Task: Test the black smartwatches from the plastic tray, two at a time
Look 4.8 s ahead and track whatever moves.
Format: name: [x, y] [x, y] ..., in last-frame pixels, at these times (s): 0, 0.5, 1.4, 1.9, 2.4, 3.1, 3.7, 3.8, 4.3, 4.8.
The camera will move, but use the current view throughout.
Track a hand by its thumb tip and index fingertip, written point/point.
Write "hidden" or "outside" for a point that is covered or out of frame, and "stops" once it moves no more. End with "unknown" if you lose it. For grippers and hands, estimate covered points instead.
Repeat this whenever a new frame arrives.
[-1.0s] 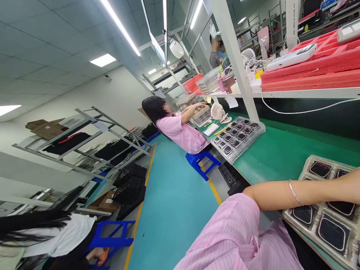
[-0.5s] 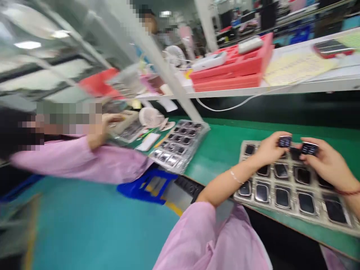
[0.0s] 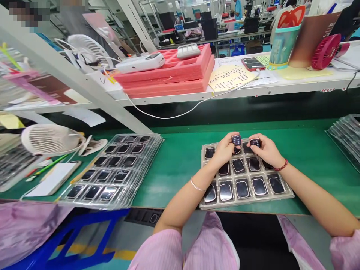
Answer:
left hand: [236, 145]/[240, 134] [240, 148]/[241, 134] [241, 149]/[244, 137] [243, 145]/[245, 143] [242, 145]/[246, 143] [241, 148]/[244, 139] [241, 148]/[244, 136] [241, 148]/[244, 135] [240, 149]/[243, 133] [242, 149]/[245, 136]

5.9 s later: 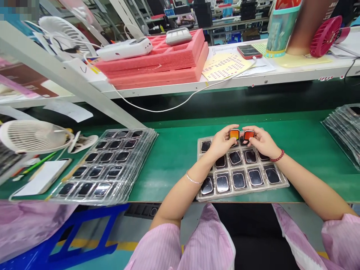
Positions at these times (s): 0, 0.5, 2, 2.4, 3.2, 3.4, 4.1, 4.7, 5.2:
left hand: [237, 140]/[240, 127] [238, 140]/[240, 128] [240, 141]/[241, 129] [240, 137]/[239, 134] [236, 138]/[237, 127] [236, 137]/[238, 127] [236, 140]/[239, 130] [234, 140]/[237, 127] [239, 140]/[236, 124]
right hand: [247, 140]/[242, 130] [248, 141]/[242, 131] [247, 142]/[243, 132] [247, 140]/[244, 139] [247, 142]/[242, 130] [247, 141]/[241, 133] [248, 141]/[242, 134] [248, 144]/[241, 132] [245, 141]/[245, 126]

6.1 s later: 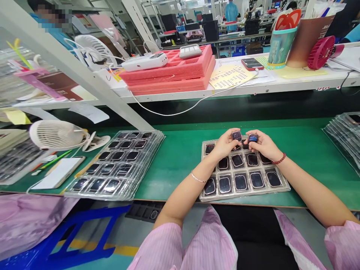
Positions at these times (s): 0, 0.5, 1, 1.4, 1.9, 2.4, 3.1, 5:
black smartwatch: [236, 137] [238, 138] [238, 139] [238, 140] [239, 140] [239, 139] [252, 163] [230, 163]
left hand: [240, 143]/[241, 131] [240, 142]/[242, 130] [237, 145]/[243, 134] [240, 144]/[243, 135] [242, 142]/[244, 136] [240, 143]/[244, 135] [243, 178]/[258, 154] [212, 187]/[227, 152]

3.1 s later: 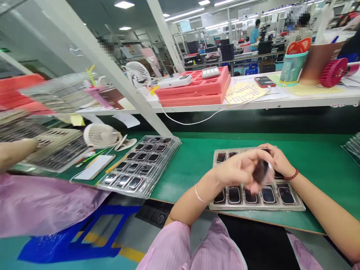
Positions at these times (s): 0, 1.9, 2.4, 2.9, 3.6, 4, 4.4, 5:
black smartwatch: [262, 172] [241, 170] [239, 168] [248, 159] [246, 152] [248, 150] [251, 155] [250, 156]
black smartwatch: [265, 151] hidden [304, 170] [262, 159] [260, 154] [260, 151] [258, 154] [257, 156]
left hand: [254, 185]/[269, 164] [226, 191]/[239, 160] [241, 176]/[249, 150] [250, 160]/[253, 152] [248, 160]/[251, 148] [250, 155]/[252, 144] [254, 160]/[252, 145] [255, 160]/[252, 148]

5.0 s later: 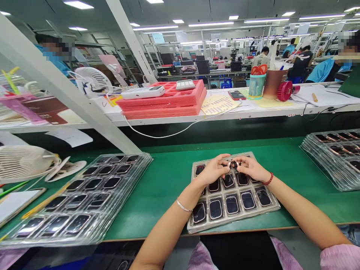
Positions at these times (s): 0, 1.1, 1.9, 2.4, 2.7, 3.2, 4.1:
black smartwatch: [230, 165] [225, 163] [240, 160] stops
black smartwatch: [235, 165] [239, 164] [248, 159] [253, 158] stops
black smartwatch: hidden hidden hidden [201, 187] [202, 183] [204, 178] [227, 164]
black smartwatch: [214, 184] [214, 184] [214, 184] [214, 184] [216, 184] [222, 187] [236, 164]
left hand: [234, 169]/[232, 157] [229, 166]/[230, 159] [230, 159]/[231, 157] [198, 190]/[197, 186] [205, 182]/[205, 179] [210, 176]/[207, 175] [227, 166]/[226, 156]
right hand: [236, 169]/[233, 163] [239, 168]/[233, 159] [249, 157]/[247, 155] [210, 189]/[209, 179] [215, 183]/[213, 176] [222, 187]/[220, 185] [237, 167]/[231, 161]

